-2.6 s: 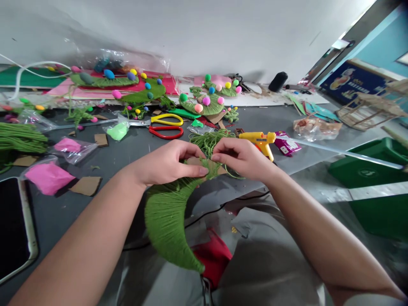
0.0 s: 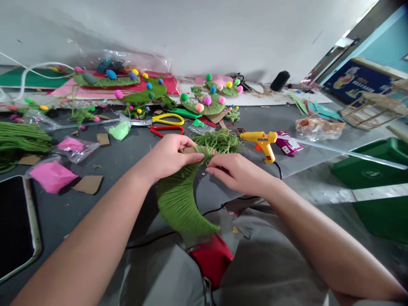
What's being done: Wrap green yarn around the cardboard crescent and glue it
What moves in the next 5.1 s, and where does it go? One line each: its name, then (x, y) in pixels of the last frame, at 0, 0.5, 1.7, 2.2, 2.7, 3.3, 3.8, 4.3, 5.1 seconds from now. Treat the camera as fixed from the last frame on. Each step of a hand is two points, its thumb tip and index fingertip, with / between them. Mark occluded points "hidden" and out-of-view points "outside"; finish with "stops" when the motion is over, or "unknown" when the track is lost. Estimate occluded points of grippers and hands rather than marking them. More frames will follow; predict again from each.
yarn-wrapped cardboard crescent: (177, 194) (167, 209) (164, 204) (169, 204) (169, 201) (162, 201) (160, 209) (169, 198) (181, 186)
loose green yarn: (217, 141) (214, 139) (222, 166) (216, 172) (218, 169) (213, 166) (212, 153) (213, 161) (228, 158)
left hand: (206, 159)/(200, 156) (213, 179)/(206, 174) (206, 169)/(203, 164) (205, 165)/(203, 161) (201, 159)/(197, 155) (201, 160)/(197, 156) (202, 169)/(201, 162) unknown
right hand: (211, 170)/(211, 176) (213, 160)/(214, 163) (208, 151)/(210, 155) (206, 155)/(205, 159) (199, 149)/(201, 153) (201, 152)/(202, 155) (204, 137)/(206, 146) (206, 134)/(208, 144) (209, 136)/(211, 138)

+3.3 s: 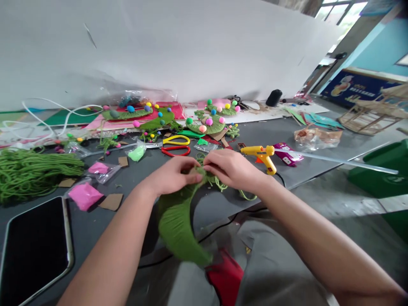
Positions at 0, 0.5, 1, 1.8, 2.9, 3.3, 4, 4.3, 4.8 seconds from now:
yarn-wrapped cardboard crescent: (175, 212) (174, 219) (181, 210) (190, 199) (192, 218) (196, 206) (192, 200) stops
loose green yarn: (217, 179) (215, 169) (217, 176) (230, 172) (238, 180) (238, 181) (239, 185) (241, 188) (244, 187)
right hand: (206, 168)/(208, 171) (208, 155)/(210, 163) (209, 152)/(211, 160) (212, 153)/(214, 155) (214, 165)/(218, 166) (215, 157)/(219, 166) (208, 163)/(212, 166) (211, 160)/(216, 164) (211, 172)/(207, 150)

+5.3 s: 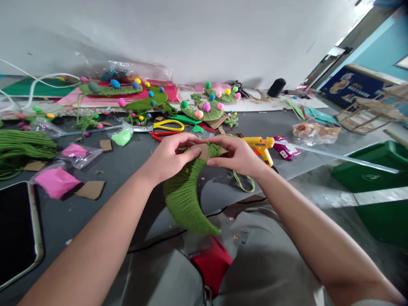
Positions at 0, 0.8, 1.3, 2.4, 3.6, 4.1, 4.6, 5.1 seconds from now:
yarn-wrapped cardboard crescent: (182, 194) (180, 194) (185, 189) (176, 201) (181, 200) (176, 214) (184, 200) (186, 195)
loose green yarn: (241, 179) (237, 172) (232, 142) (240, 177) (242, 192) (237, 183) (242, 189) (225, 146)
left hand: (204, 150)/(204, 144) (206, 152)/(206, 148) (202, 145)/(200, 139) (204, 155)/(202, 153) (205, 163)/(200, 155) (208, 178)/(207, 166) (209, 165)/(206, 151) (209, 162)/(203, 151)
right hand: (209, 163)/(203, 142) (218, 145)/(216, 150) (210, 154)/(213, 160) (217, 148)/(218, 153) (204, 157)/(201, 158) (204, 157)/(209, 159) (205, 149)/(207, 154) (207, 160)/(207, 163)

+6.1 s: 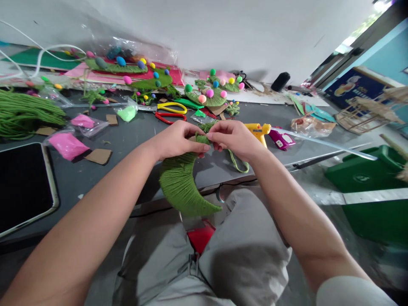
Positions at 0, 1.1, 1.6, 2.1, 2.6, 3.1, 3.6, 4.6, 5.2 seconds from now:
yellow hot glue gun: (259, 131) (259, 131) (259, 131) (257, 130) (263, 136) (253, 141) (252, 143) (274, 130) (268, 130)
loose green yarn: (235, 159) (225, 125) stops
left hand: (212, 150)/(210, 145) (213, 148)/(210, 147) (212, 145)/(209, 146) (215, 148)/(213, 148) (215, 146)/(210, 146) (214, 148)/(211, 145) (213, 146)/(210, 147) (213, 146)/(207, 150) (210, 146)/(203, 152)
right hand: (207, 136)/(210, 138) (207, 139)/(211, 135) (236, 151)/(236, 155) (249, 141)/(254, 140) (258, 148)/(252, 150) (246, 153)/(244, 159) (245, 154)/(251, 165) (263, 137)/(265, 144) (260, 141)/(266, 143)

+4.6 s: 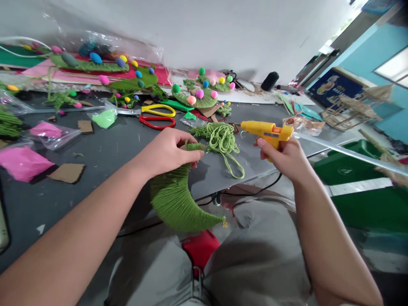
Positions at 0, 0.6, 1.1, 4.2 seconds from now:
loose green yarn: (219, 137) (219, 137) (219, 137) (218, 115)
left hand: (205, 154)/(198, 158) (202, 154)/(195, 161) (201, 155)/(194, 162) (201, 156)/(201, 120)
right hand: (258, 142)/(260, 148) (254, 144)/(260, 145) (244, 157)/(252, 164) (228, 65)/(226, 65)

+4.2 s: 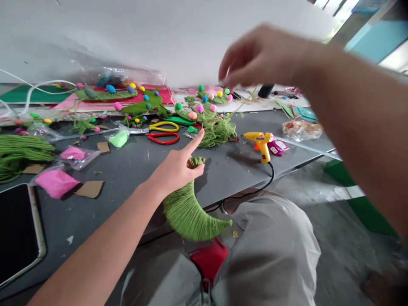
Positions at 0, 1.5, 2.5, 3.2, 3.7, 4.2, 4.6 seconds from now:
yarn-wrapped cardboard crescent: (182, 208) (182, 207) (183, 206) (182, 206) (182, 205) (184, 200) (185, 190)
left hand: (204, 168)/(202, 135) (203, 166)/(199, 129) (205, 166)/(197, 129) (205, 165)/(194, 130) (208, 168)/(200, 145) (201, 164)/(194, 150) (200, 155)/(195, 148)
right hand: (221, 89)/(220, 88) (218, 143)/(223, 150) (263, 158)/(268, 159) (268, 160)/(274, 158) (238, 160)/(234, 157) (222, 154)/(218, 140) (218, 149)/(220, 150)

